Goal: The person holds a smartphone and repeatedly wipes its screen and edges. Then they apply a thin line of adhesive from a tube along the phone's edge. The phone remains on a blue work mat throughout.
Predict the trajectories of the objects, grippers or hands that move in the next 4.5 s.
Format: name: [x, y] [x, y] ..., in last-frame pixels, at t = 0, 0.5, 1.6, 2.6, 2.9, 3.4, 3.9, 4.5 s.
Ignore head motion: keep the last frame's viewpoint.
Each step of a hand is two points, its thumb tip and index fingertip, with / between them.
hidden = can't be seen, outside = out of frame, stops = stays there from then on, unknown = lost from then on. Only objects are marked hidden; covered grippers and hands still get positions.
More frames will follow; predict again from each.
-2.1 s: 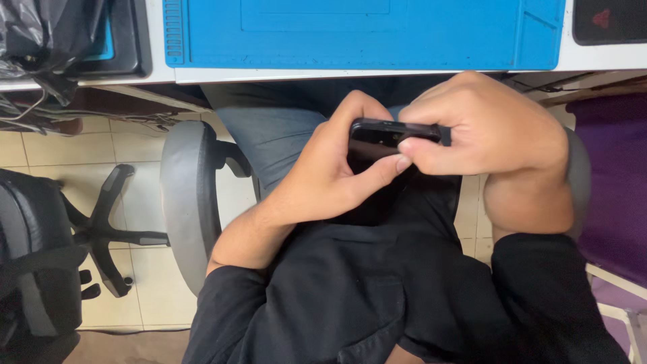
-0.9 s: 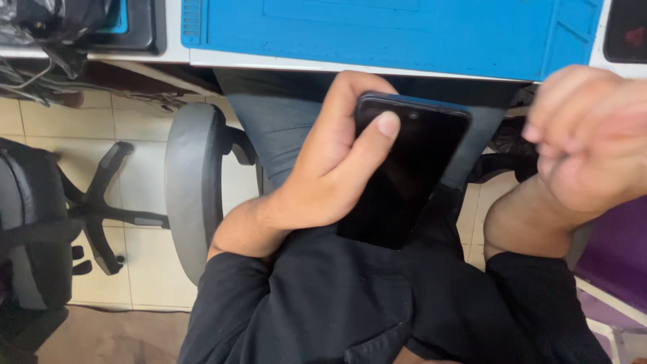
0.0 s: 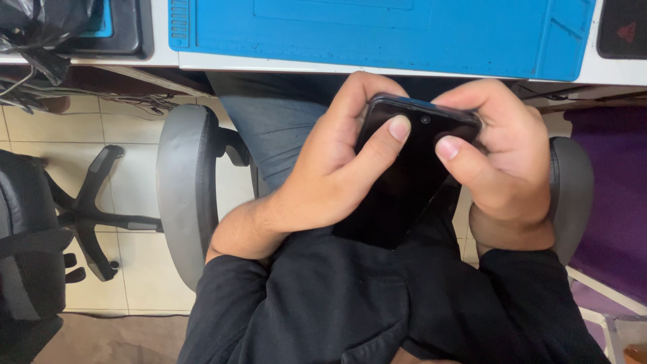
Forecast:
black smartphone: [404, 170] [407, 163] [419, 120] [379, 93] [382, 97] [385, 97] [391, 92] [397, 115]
left hand: [402, 127]/[401, 119] [405, 128]/[404, 109] [379, 141]/[385, 112] [321, 79]/[299, 53] [326, 80]/[303, 51] [328, 81]/[303, 55] [328, 78]/[302, 50] [329, 87]/[310, 52]
right hand: [445, 137]/[438, 113] [433, 125]/[435, 118] [500, 109]/[500, 49] [468, 95]/[475, 53] [484, 75]/[483, 64] [495, 73]/[486, 59] [495, 82]/[498, 49] [507, 122]/[512, 95]

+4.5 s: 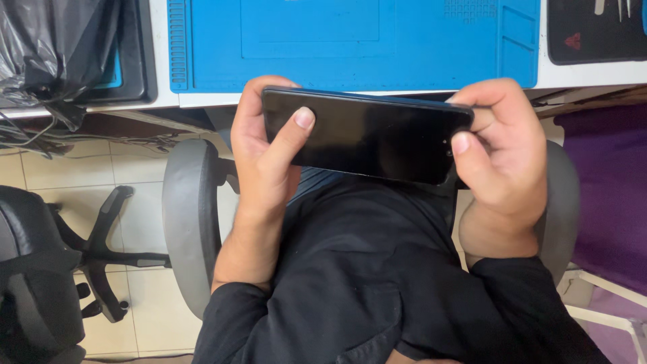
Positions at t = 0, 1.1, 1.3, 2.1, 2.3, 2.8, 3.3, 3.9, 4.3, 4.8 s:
black smartphone: [366, 136] [313, 102] [331, 104] [327, 95] [328, 95] [353, 110] [386, 100] [383, 102] [369, 93] [369, 83]
left hand: [306, 118]/[289, 92] [309, 81]/[300, 54] [328, 83]/[318, 51] [338, 81]/[315, 55] [331, 78]/[313, 51] [365, 104]/[341, 62] [358, 137]/[347, 37] [366, 140]/[352, 37] [325, 93]/[385, 49] [323, 81]/[376, 47]
right hand: [459, 134]/[460, 112] [382, 171]/[401, 145] [381, 178]/[386, 157] [373, 128]/[379, 131] [376, 143]/[385, 145] [386, 83]/[396, 95] [419, 108]/[389, 75] [413, 103]/[385, 78] [398, 116]/[391, 92] [412, 94]/[438, 51]

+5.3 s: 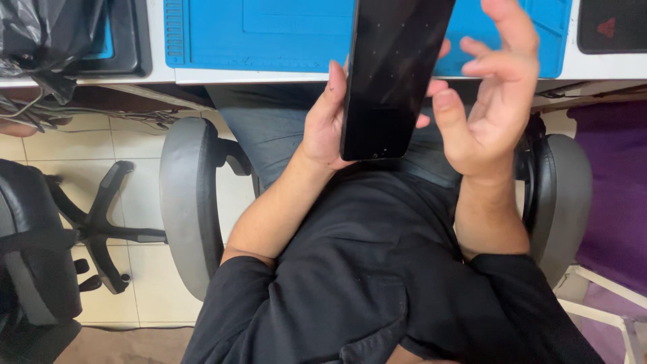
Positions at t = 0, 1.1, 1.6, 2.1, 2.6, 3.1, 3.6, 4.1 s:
black smartphone: [392, 66] [353, 67] [386, 95] [401, 145] [410, 153] [409, 149] [403, 138] [394, 139]
left hand: [327, 61]/[404, 36] [365, 65]/[364, 9] [390, 101]/[375, 41] [401, 158]/[398, 87] [412, 172]/[413, 103] [413, 165]/[413, 100] [398, 157]/[397, 83] [401, 148]/[401, 77]
right hand: [436, 90]/[467, 62] [398, 127]/[405, 125] [419, 83]/[419, 53] [449, 92]/[432, 101] [416, 121]/[432, 119] [414, 122]/[452, 109] [438, 96]/[439, 89] [425, 89]/[429, 77]

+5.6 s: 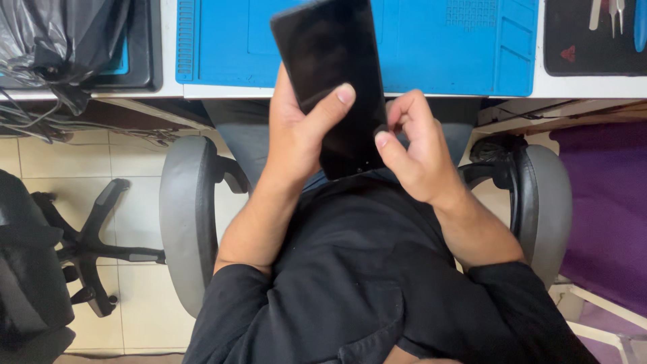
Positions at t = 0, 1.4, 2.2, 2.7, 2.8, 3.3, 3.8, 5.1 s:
black smartphone: [339, 89] [365, 121] [375, 140] [337, 104] [355, 121] [340, 104] [373, 133] [384, 132]
left hand: [348, 91]/[329, 43] [373, 121]/[357, 69] [387, 137]/[374, 87] [345, 106]/[320, 65] [364, 122]/[345, 81] [349, 97]/[326, 58] [381, 130]/[365, 87] [346, 153]/[333, 123]
right hand: [382, 135]/[393, 125] [393, 67]/[407, 87] [401, 63]/[407, 83] [382, 131]/[400, 142] [388, 107]/[406, 124] [386, 141]/[391, 150] [398, 61]/[404, 85] [447, 92]/[453, 119]

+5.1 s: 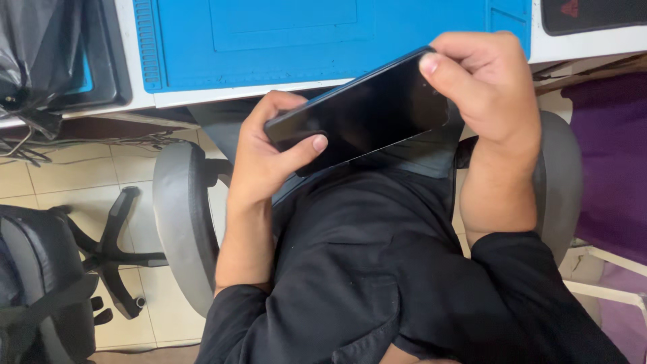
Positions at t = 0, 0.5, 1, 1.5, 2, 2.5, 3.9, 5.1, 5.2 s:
black smartphone: [364, 113] [372, 107] [372, 174] [367, 173] [363, 166] [365, 165] [368, 186] [329, 105] [331, 108]
left hand: [326, 141]/[308, 110] [336, 143]/[315, 117] [369, 170]/[366, 146] [357, 173]/[355, 136] [356, 164]/[351, 132] [357, 162]/[356, 131] [357, 182]/[363, 142] [314, 90]/[302, 72] [320, 94]/[306, 73]
right hand: [428, 60]/[439, 90] [434, 55]/[423, 63] [365, 126]/[363, 118] [398, 131]/[378, 117] [396, 123]/[373, 104] [400, 122]/[379, 110] [405, 156]/[389, 125] [359, 78]/[370, 91] [358, 57]/[366, 69]

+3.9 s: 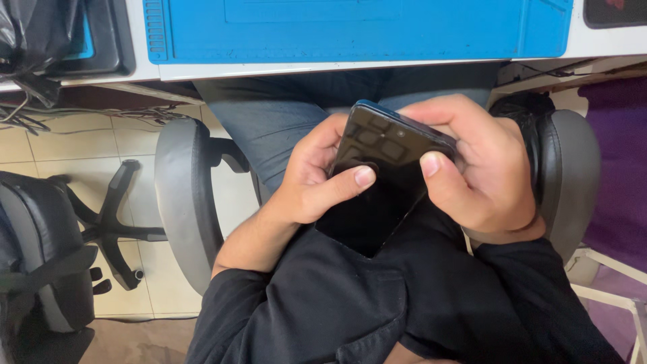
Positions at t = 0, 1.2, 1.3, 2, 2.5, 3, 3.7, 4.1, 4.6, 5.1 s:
black smartphone: [379, 180] [342, 88] [344, 92] [321, 64] [369, 91] [339, 51] [367, 84] [333, 59] [359, 73] [342, 58]
left hand: [367, 174]/[376, 131] [327, 70]/[315, 50] [334, 75]/[319, 50] [294, 42]/[283, 24] [356, 73]/[344, 48] [313, 16]/[305, 2] [356, 67]/[343, 36] [308, 26]/[300, 16] [336, 44]/[328, 32] [317, 23]/[306, 6]
right hand: [423, 151]/[408, 115] [377, 60]/[388, 75] [379, 36]/[386, 50] [386, 128]/[396, 122] [395, 8]/[398, 30] [358, 123]/[362, 49] [391, 5]/[393, 42] [387, 98]/[396, 115] [397, 86]/[414, 101] [378, 68]/[400, 85]

